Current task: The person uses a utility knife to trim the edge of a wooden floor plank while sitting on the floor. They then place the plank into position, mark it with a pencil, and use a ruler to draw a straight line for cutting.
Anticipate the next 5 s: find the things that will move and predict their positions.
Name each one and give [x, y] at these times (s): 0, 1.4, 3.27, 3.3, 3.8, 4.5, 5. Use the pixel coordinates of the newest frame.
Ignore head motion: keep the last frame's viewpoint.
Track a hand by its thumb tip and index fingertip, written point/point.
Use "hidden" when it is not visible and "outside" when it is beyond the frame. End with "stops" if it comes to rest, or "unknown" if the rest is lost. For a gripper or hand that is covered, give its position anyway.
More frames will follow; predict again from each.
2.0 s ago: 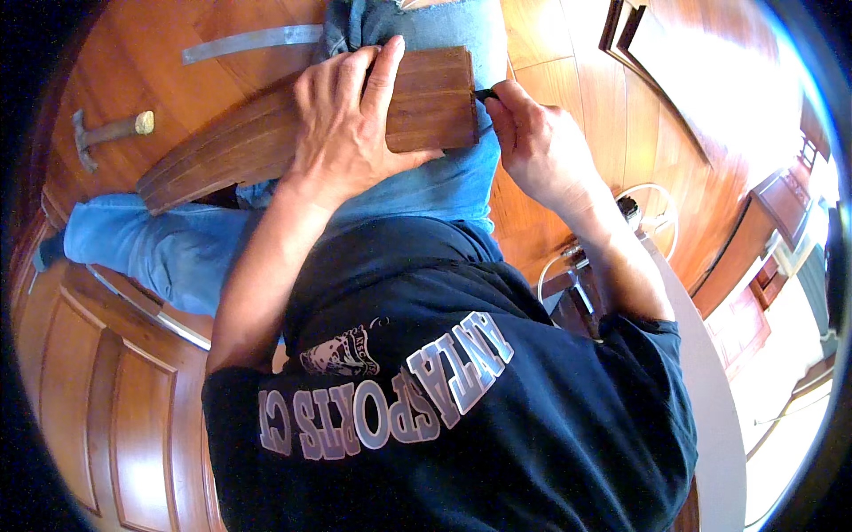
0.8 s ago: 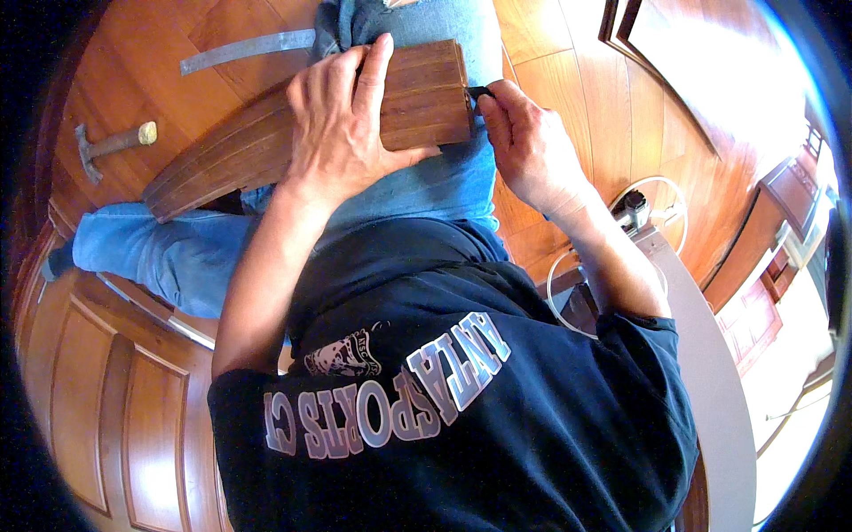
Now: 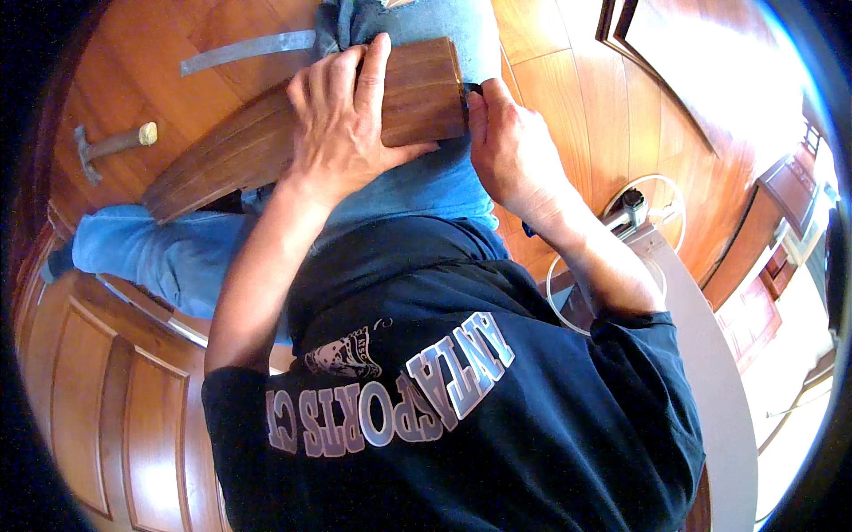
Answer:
blue utility knife: [493, 136] [492, 145] [483, 152] [483, 152] [498, 149] [493, 153] [482, 149]
right hand: [468, 101]/[481, 108] [477, 118]/[473, 100] [464, 120]/[466, 103] [464, 121]/[466, 105] [485, 127]/[487, 116] [476, 124]/[481, 128] [463, 123]/[471, 120]

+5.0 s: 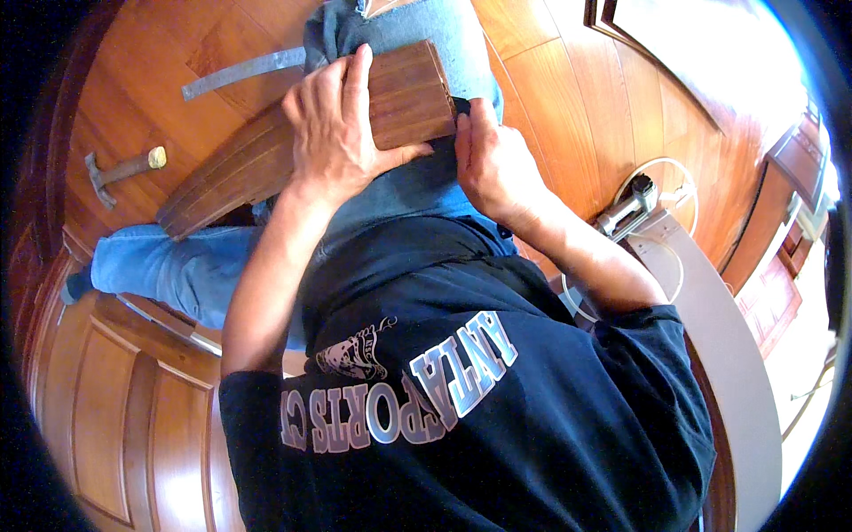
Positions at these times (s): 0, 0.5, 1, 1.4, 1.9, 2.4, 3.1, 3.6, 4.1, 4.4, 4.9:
blue utility knife: [478, 146] [483, 150] [487, 143] [479, 133] [481, 138] [525, 146] [529, 101] stops
left hand: [421, 148]/[370, 44] [423, 147]/[370, 44] [433, 152]/[378, 46] [432, 150]/[377, 45] [440, 149]/[381, 50] [432, 145]/[374, 43] [424, 149]/[374, 47] [431, 162]/[387, 53] [427, 156]/[387, 55] stops
right hand: [459, 123]/[466, 119] [456, 125]/[468, 125] [472, 123]/[475, 96] [465, 120]/[470, 90] [464, 144]/[485, 122] [519, 96]/[524, 90] [440, 95]/[459, 86] [467, 94]/[461, 88] [468, 105]/[473, 106] [487, 91]/[470, 104] [466, 99]/[466, 111]

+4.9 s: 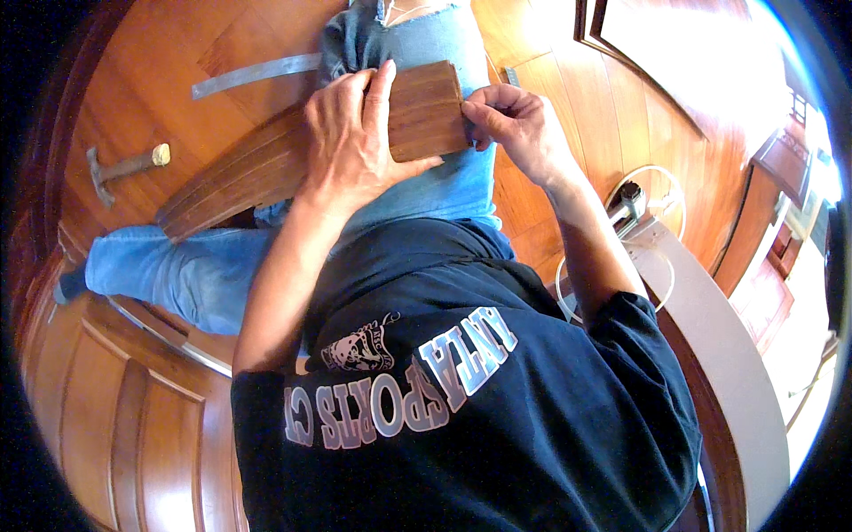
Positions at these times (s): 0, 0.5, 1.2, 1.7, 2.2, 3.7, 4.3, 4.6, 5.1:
brown wooden floor plank: [300, 148] [297, 150] [298, 149] [298, 148] [297, 148] [314, 145] [279, 162] [295, 150] [307, 145]
right hand: [465, 103]/[464, 115] [462, 111]/[474, 116] [471, 131]/[464, 129] [467, 112]/[469, 116] [466, 111]/[469, 112] [543, 207]/[542, 214] [541, 159]/[535, 165] [505, 130]/[507, 131] [478, 109]/[464, 111]

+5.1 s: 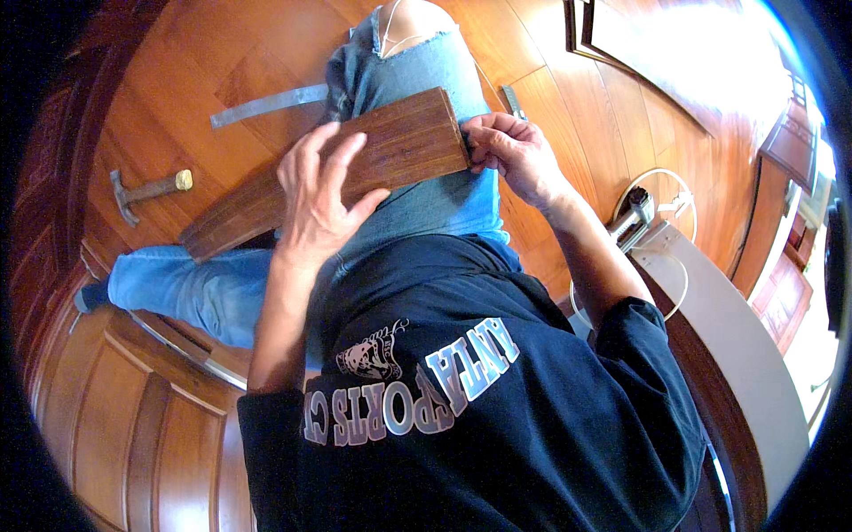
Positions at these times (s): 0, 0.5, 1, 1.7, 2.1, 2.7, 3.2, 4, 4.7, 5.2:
brown wooden floor plank: [319, 170] [318, 173] [318, 175] [322, 172] [325, 170] [322, 173] [255, 172] [263, 212] [178, 220] [235, 254]
left hand: [379, 194]/[363, 136] [378, 192]/[353, 126] [381, 193]/[357, 128] [378, 193]/[351, 130] [373, 196]/[349, 127] [317, 204]/[324, 150] [251, 219]/[224, 164] [254, 254]/[245, 203] [210, 282]/[142, 253] [219, 318]/[223, 266]
right hand: [476, 128]/[464, 131] [460, 128]/[459, 135] [466, 151]/[464, 147] [469, 123]/[470, 125] [468, 128]/[472, 132] [532, 273]/[536, 270] [452, 147]/[464, 130] [487, 164]/[478, 155] [455, 222]/[440, 214] [325, 184]/[317, 131]

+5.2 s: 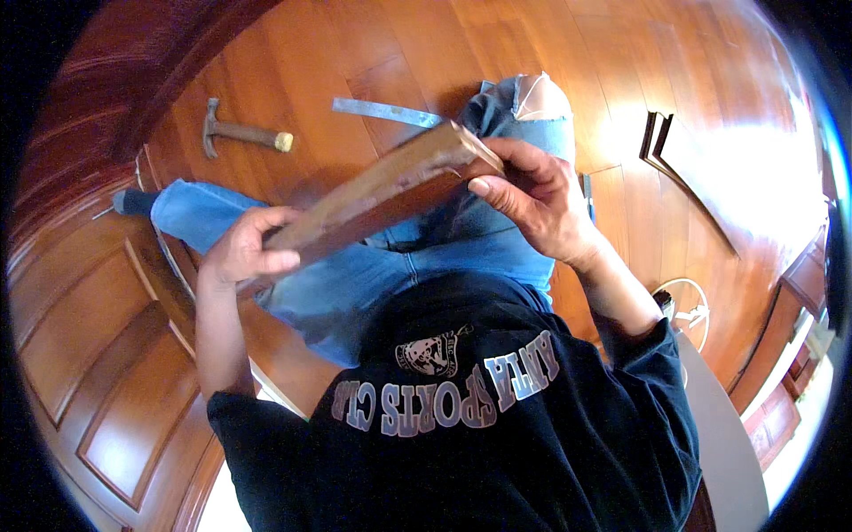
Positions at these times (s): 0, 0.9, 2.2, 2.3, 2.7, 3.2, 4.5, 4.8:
brown wooden floor plank: [349, 215] [362, 226] [267, 414] [269, 405] [267, 360] [263, 383] [266, 356] [267, 354]
left hand: [294, 268]/[310, 227] [331, 264]/[298, 240] [269, 423]/[243, 425] [274, 412]/[235, 411] [290, 362]/[241, 360] [273, 372]/[244, 370] [276, 353]/[252, 352] [278, 350]/[254, 350]
right hand: [471, 190]/[469, 150] [500, 198]/[494, 186] [251, 363]/[215, 317] [246, 350]/[224, 313] [226, 303]/[231, 278] [221, 286]/[213, 271] [234, 295]/[218, 290] [235, 293]/[219, 289]

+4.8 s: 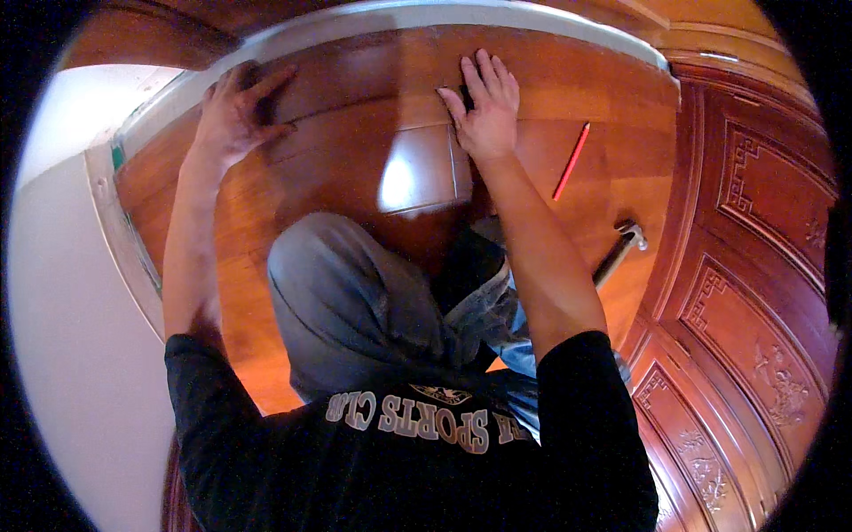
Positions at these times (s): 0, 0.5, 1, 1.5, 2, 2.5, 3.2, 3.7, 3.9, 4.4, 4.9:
brown wooden floor plank: [273, 96] [274, 102] [273, 100] [279, 93] [288, 87] [276, 103] [283, 74] [288, 67] [289, 66] [288, 64] [295, 55]
left hand: [279, 125]/[290, 67] [280, 126]/[290, 70] [281, 127]/[291, 70] [420, 101]/[422, 33] [443, 92]/[437, 26] [328, 117]/[299, 50] [282, 101]/[257, 47] [239, 112]/[197, 69] [238, 113]/[197, 72] [244, 109]/[203, 65] [268, 98]/[215, 51]
right hand: [441, 91]/[464, 60] [443, 92]/[464, 62] [446, 92]/[466, 61] [472, 101]/[475, 62] [464, 101]/[473, 62] [481, 94]/[491, 63] [496, 90]/[503, 62] [504, 87]/[526, 62] [505, 87]/[529, 62] [520, 91]/[543, 64] [549, 92]/[568, 66]

